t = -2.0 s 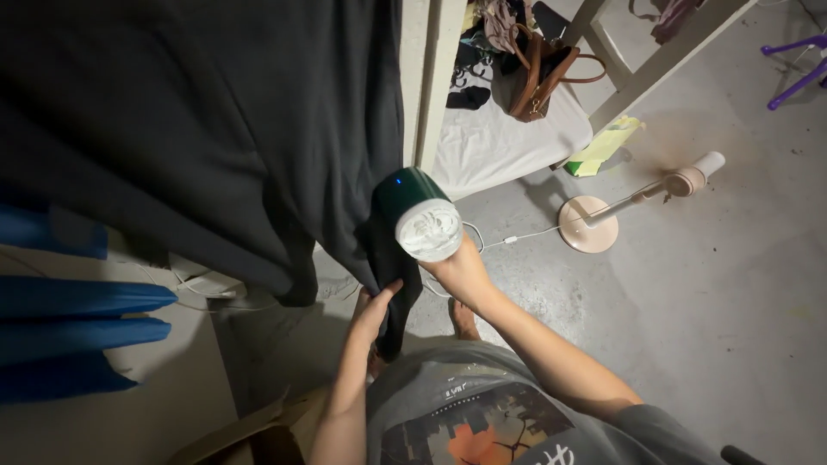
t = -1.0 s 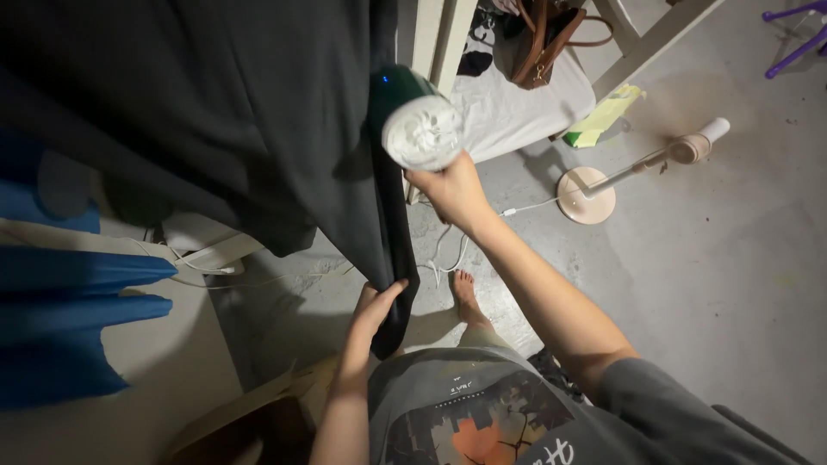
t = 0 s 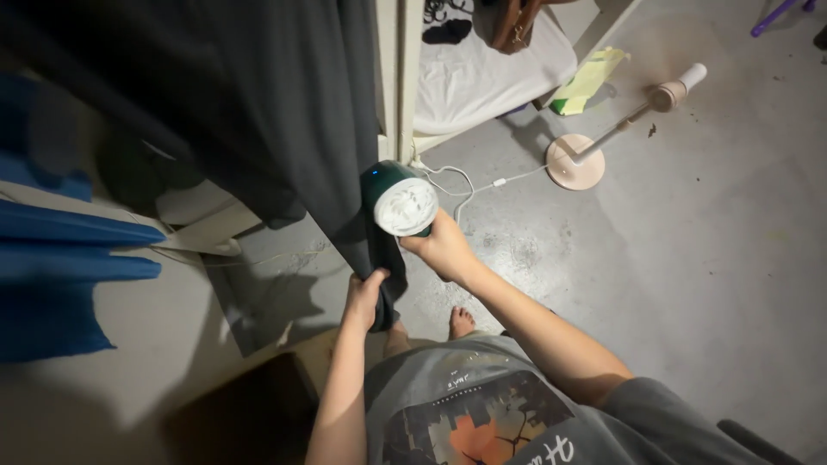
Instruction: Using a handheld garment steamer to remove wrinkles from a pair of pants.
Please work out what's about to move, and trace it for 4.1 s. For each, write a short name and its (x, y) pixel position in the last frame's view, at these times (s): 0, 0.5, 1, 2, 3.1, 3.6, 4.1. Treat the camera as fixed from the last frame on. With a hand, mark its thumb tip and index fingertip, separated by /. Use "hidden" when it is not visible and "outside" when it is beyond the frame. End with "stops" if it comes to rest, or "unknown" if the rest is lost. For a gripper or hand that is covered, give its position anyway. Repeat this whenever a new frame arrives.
green handheld garment steamer: (401, 201) (402, 187) (393, 107) (466, 237) (536, 243) (536, 231) (557, 271)
dark gray pants: (278, 97) (282, 133) (297, 153) (341, 158) (368, 186) (352, 183) (352, 174)
left hand: (384, 269)/(389, 265) (401, 275)/(399, 274) (415, 302)/(410, 291) (381, 286)/(385, 284) (424, 299)/(442, 289) (422, 316)/(439, 306) (427, 324)/(445, 313)
right hand: (400, 236)/(404, 201) (403, 229)/(402, 197) (393, 157)/(395, 128) (445, 265)/(445, 246) (517, 274)/(511, 258) (526, 267)/(523, 255) (543, 313)/(537, 302)

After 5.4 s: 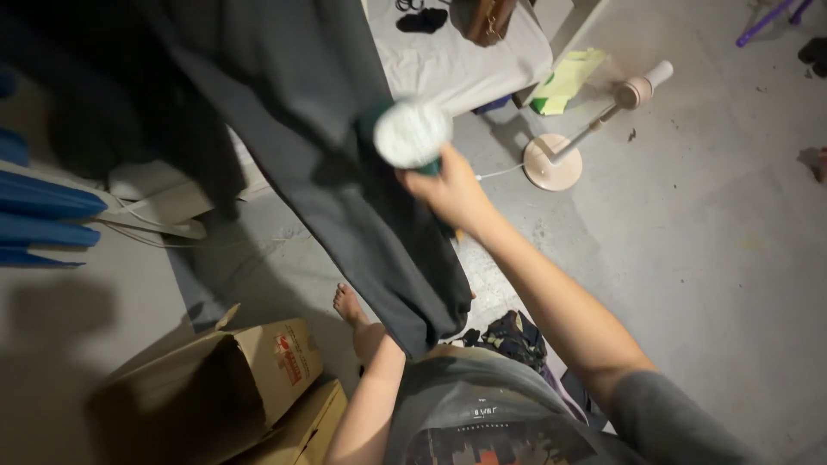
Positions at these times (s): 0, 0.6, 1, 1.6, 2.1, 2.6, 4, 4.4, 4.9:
green handheld garment steamer: (408, 137) (399, 211) (389, 190) (395, 225) (389, 215) (379, 214) (374, 130) (371, 194) (417, 267)
dark gray pants: (297, 116) (340, 106) (332, 106) (339, 99) (326, 107) (334, 100) (357, 75) (358, 111) (366, 153)
left hand: (396, 285)/(418, 274) (374, 282)/(362, 276) (406, 283)/(406, 278) (393, 289)/(387, 287) (375, 274)/(376, 274) (390, 272)/(387, 268) (442, 291)/(414, 280) (432, 316)/(428, 308) (419, 317)/(415, 320)
right hand: (404, 176)/(405, 146) (398, 245)/(398, 225) (387, 220)/(388, 198) (394, 257)/(397, 240) (386, 248)/(390, 233) (380, 242)/(378, 223) (373, 170)/(380, 142) (375, 222)/(379, 200) (417, 293)/(419, 274)

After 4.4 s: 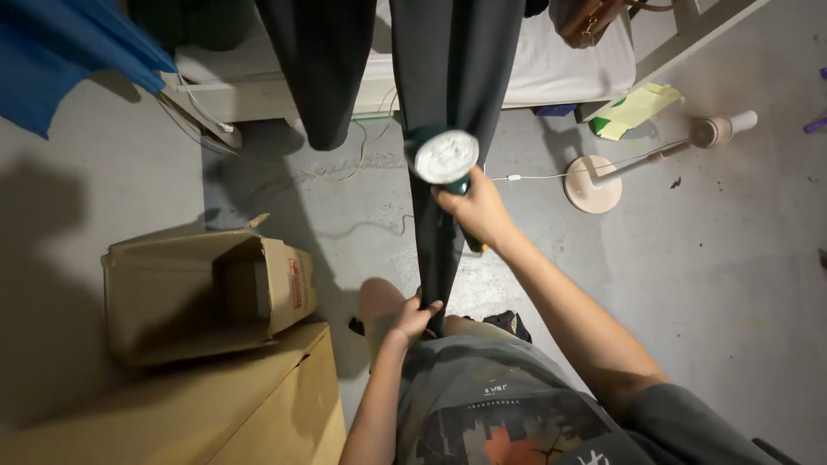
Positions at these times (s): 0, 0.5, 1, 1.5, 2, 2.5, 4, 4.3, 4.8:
green handheld garment steamer: (443, 161) (455, 248) (438, 249) (438, 269) (433, 279) (428, 294) (433, 243) (446, 255) (446, 279)
dark gray pants: (439, 78) (436, 121) (417, 153) (426, 146) (423, 159) (426, 153) (414, 151) (409, 159) (399, 160)
left hand: (440, 301)/(436, 292) (430, 298)/(423, 299) (436, 321)/(431, 310) (440, 335)/(435, 330) (426, 330)/(422, 324) (425, 344)/(428, 338) (413, 345)/(411, 336) (420, 343)/(417, 333) (401, 344)/(398, 335)
right hand: (439, 190)/(447, 171) (449, 273)/(454, 256) (434, 280)/(442, 260) (437, 298)/(443, 275) (431, 307)/(435, 286) (427, 321)/(432, 298) (428, 272)/(432, 251) (441, 282)/(441, 266) (442, 308)/(443, 289)

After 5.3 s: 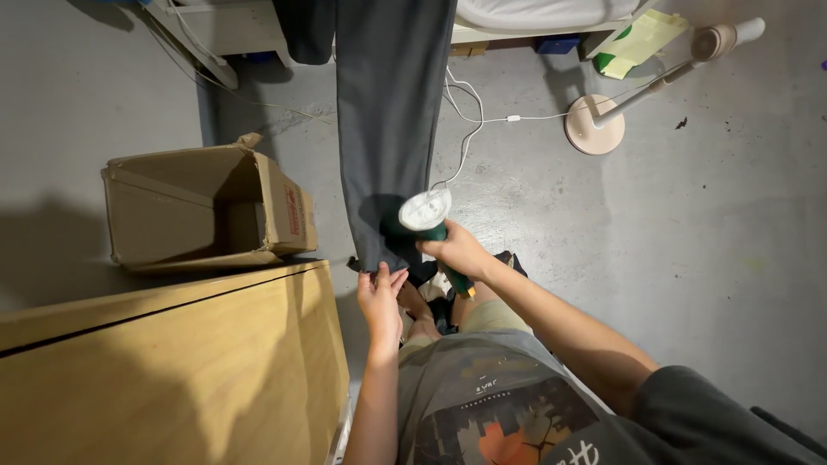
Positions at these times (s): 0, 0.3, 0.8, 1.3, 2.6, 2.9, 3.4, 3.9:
green handheld garment steamer: (423, 218) (415, 229) (390, 238) (393, 235) (435, 201) (435, 210) (443, 211) (486, 171)
dark gray pants: (385, 84) (373, 83) (369, 73) (369, 72) (385, 73) (394, 75) (414, 82) (408, 84)
left hand: (382, 266)/(381, 259) (361, 266)/(363, 274) (323, 258)/(320, 256) (316, 259)/(317, 253) (373, 247)/(379, 241) (388, 253)/(393, 245) (411, 257)/(418, 256) (419, 247)/(422, 243)
right hand: (421, 245)/(423, 233) (416, 257)/(413, 241) (413, 272)/(397, 255) (413, 271)/(397, 251) (414, 228)/(422, 214) (416, 238)/(427, 228) (428, 240)/(439, 228) (458, 182)/(468, 177)

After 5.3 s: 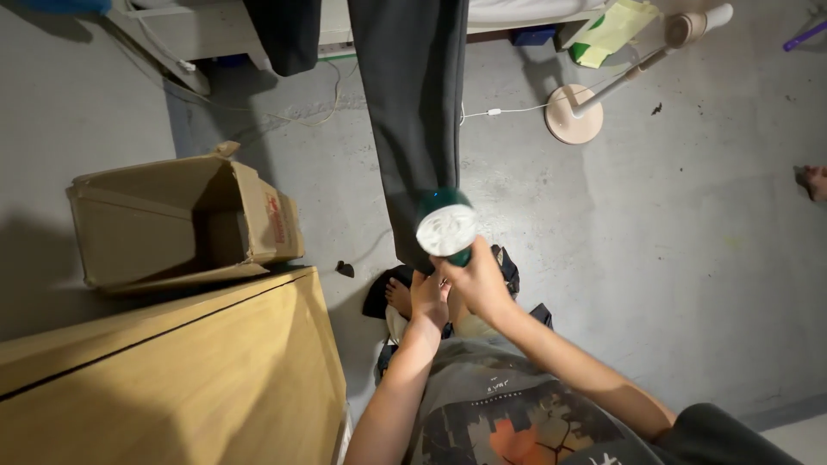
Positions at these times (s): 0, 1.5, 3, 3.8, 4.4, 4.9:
green handheld garment steamer: (446, 227) (450, 238) (461, 116) (465, 94) (474, 61) (507, 182)
dark gray pants: (407, 84) (409, 80) (412, 75) (411, 69) (420, 63) (411, 64)
left hand: (440, 260)/(434, 251) (443, 265)/(445, 257) (461, 278)/(454, 263) (461, 279)/(455, 263) (462, 280)/(454, 265) (453, 274)/(445, 265)
right hand: (436, 258)/(449, 239) (433, 270)/(465, 255) (440, 144)/(472, 141) (441, 124)/(476, 113) (448, 97)/(487, 87) (484, 199)/(491, 192)

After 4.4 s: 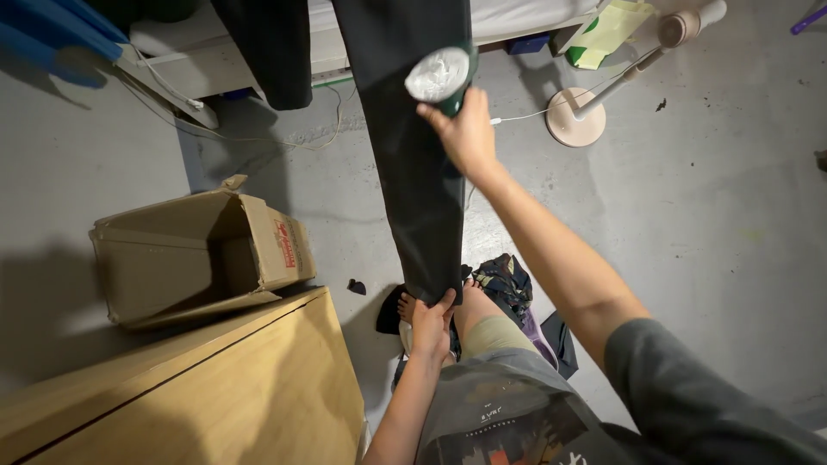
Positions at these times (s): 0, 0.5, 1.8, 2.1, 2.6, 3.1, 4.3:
green handheld garment steamer: (442, 79) (487, 192) (519, 198) (505, 213) (535, 169) (484, 141) (501, 181)
dark gray pants: (394, 84) (389, 85) (373, 30) outside outside outside outside
left hand: (452, 291)/(444, 276) (444, 285)/(437, 276) (363, 153)/(380, 148) (369, 161)/(392, 153) (387, 169)/(406, 159) (383, 145)/(429, 150) (409, 201)/(412, 174)
right hand: (420, 114)/(458, 102) (464, 210)/(473, 202) (503, 225)/(503, 214) (493, 238)/(494, 219) (516, 188)/(519, 192) (481, 174)/(495, 148) (481, 223)/(500, 198)

